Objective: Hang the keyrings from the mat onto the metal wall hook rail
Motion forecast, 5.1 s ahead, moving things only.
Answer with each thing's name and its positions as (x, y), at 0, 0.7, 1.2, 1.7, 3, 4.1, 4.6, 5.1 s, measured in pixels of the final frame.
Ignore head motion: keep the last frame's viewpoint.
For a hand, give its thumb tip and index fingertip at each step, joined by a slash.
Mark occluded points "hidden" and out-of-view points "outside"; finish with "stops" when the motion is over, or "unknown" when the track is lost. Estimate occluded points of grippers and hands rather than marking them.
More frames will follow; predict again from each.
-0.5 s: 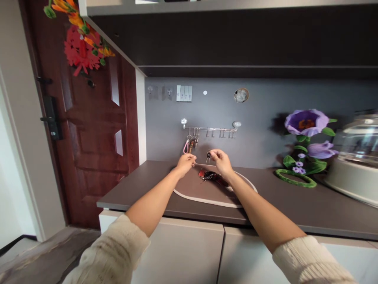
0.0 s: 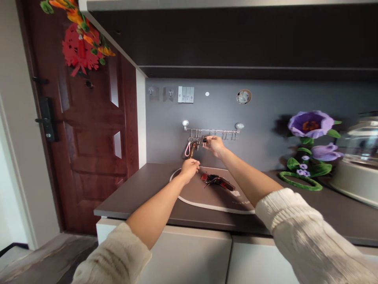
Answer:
keyring with silver keys: hidden hidden hidden hidden (212, 179) (209, 174) (208, 164) (210, 163)
left hand: (198, 163)/(200, 165) (197, 161)/(198, 163) (197, 161)/(198, 164) (201, 164)/(201, 165) (212, 178)/(218, 177) (211, 168)/(210, 169) (205, 158)/(203, 159) (204, 161)/(204, 161)
right hand: (207, 139)/(206, 139) (203, 138)/(203, 138) (202, 142)/(203, 141) (203, 142)/(203, 142) (219, 166)/(218, 166) (218, 168)/(216, 169) (211, 171)/(211, 165) (213, 167)/(213, 163)

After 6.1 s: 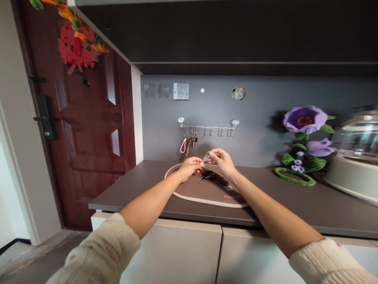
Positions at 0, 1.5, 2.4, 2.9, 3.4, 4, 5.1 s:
keyring with silver keys: (207, 158) (205, 139) stops
keyring with small black key: hidden hidden hidden (205, 174) (204, 165) (210, 160) (215, 158)
left hand: (205, 164)/(203, 163) (198, 160)/(198, 163) (200, 172)/(202, 171) (202, 173)/(203, 174) (202, 162)/(203, 162) (208, 156)/(208, 154) (205, 154)/(206, 152)
right hand: (209, 152)/(210, 154) (209, 135)/(206, 136) (211, 141)/(209, 138) (216, 153)/(216, 151) (219, 161)/(217, 158) (214, 155)/(212, 155) (217, 154)/(217, 156)

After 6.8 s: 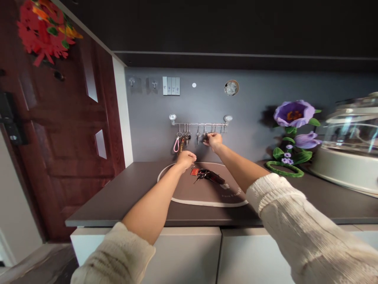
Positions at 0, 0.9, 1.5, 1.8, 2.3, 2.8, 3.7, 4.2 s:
silver keys with red cord: hidden (202, 174) (201, 171) (200, 169) (202, 163) (199, 158) (207, 162) (208, 163)
left hand: (196, 160)/(197, 158) (200, 175)/(203, 172) (201, 169)/(204, 172) (199, 164)/(201, 167) (197, 157)/(199, 160) (197, 152)/(198, 152) (203, 152)/(203, 151) (205, 155)/(207, 155)
right hand: (208, 135)/(207, 135) (216, 152)/(215, 153) (215, 154)/(215, 156) (215, 153)/(215, 156) (215, 154)/(214, 156) (214, 153)/(214, 156) (209, 157)/(206, 155) (211, 155)/(208, 155)

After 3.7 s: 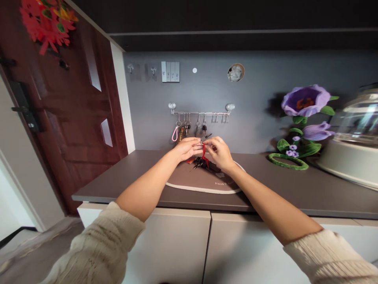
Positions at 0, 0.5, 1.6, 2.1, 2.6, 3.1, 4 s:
silver keys with red cord: (204, 151) (205, 152) (203, 152) (206, 143) (212, 130) stops
left hand: (200, 141)/(201, 140) (202, 144)/(204, 144) (206, 147)/(204, 145) (205, 144)/(203, 143) (199, 143)/(200, 143) stops
right hand: (206, 145)/(203, 144) (208, 144)/(205, 143) (210, 141)/(209, 141) (210, 131)/(210, 131) (214, 120)/(217, 121) stops

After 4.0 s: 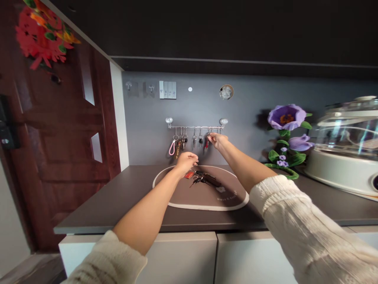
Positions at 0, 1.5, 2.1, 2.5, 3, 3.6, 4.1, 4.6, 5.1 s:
key bunch with brown leather strap: (207, 178) (207, 178) (206, 178) (208, 175) (212, 164) (212, 159) (202, 160) (196, 163) (206, 169)
left hand: (197, 159)/(198, 158) (199, 166)/(200, 165) (201, 169)/(200, 168) (201, 168)/(200, 167) (204, 167)/(202, 165) (202, 157)/(199, 158) (192, 148)/(192, 150) (195, 148)/(195, 149) (204, 152)/(204, 154)
right hand: (210, 134)/(213, 133) (207, 157)/(209, 158) (209, 183)/(209, 175) (207, 169)/(208, 169) (214, 156)/(211, 157) (219, 153)/(216, 151) (210, 162)/(209, 157) (206, 165)/(204, 159) (209, 159)/(206, 159)

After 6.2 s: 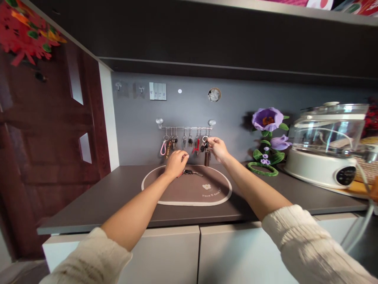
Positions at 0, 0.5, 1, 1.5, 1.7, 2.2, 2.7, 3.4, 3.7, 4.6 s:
keyring with black and silver keys: (188, 172) (188, 172) (188, 172) (188, 172) (188, 172) (188, 172) (184, 170) (184, 170) (186, 167) (188, 162)
left hand: (187, 156)/(189, 157) (184, 155)/(185, 158) (183, 154)/(183, 157) (182, 154)/(183, 156) (182, 154)/(183, 157) (181, 154)/(182, 157) (181, 159)/(182, 161) (181, 161)/(182, 162) (182, 160)/(183, 162) (187, 156)/(187, 158)
right hand: (206, 138)/(207, 141) (205, 135)/(204, 135) (205, 137)/(204, 138) (204, 138)/(204, 140) (205, 140)/(205, 139) (200, 147)/(199, 145) (187, 170)/(185, 167) (186, 170)/(187, 171) (187, 165)/(189, 166) (190, 156)/(191, 157)

